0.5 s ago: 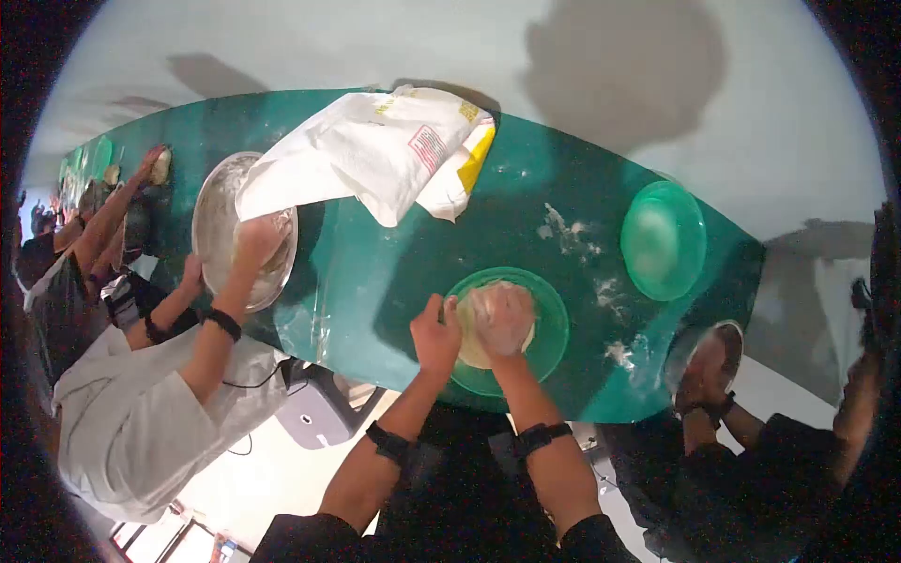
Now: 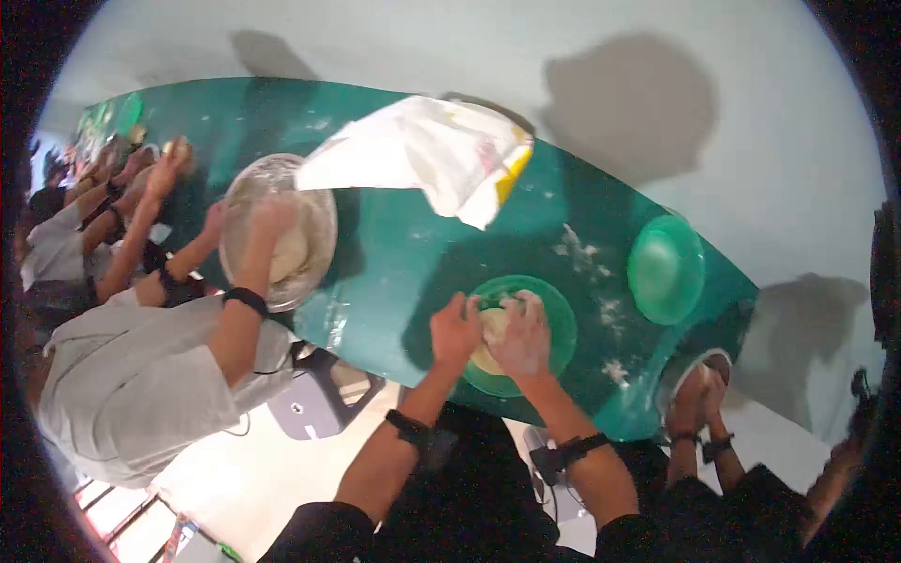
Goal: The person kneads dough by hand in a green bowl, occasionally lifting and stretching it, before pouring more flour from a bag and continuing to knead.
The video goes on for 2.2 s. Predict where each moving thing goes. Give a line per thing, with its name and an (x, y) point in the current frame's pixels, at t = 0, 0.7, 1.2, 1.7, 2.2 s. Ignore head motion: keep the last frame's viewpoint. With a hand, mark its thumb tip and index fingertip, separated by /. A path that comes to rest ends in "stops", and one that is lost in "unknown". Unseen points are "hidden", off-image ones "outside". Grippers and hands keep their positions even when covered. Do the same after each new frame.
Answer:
pale dough ball: (500, 341) (512, 332) (505, 365) (519, 341) (513, 329)
left hand: (476, 300)/(467, 310) (478, 298)/(466, 311) (477, 297)/(464, 311) (479, 298)/(461, 315) (459, 312)/(457, 325)
right hand: (492, 333)/(505, 303) (490, 307)/(497, 301) (492, 356)/(508, 342) (480, 344)/(487, 328) (497, 301)/(502, 295)

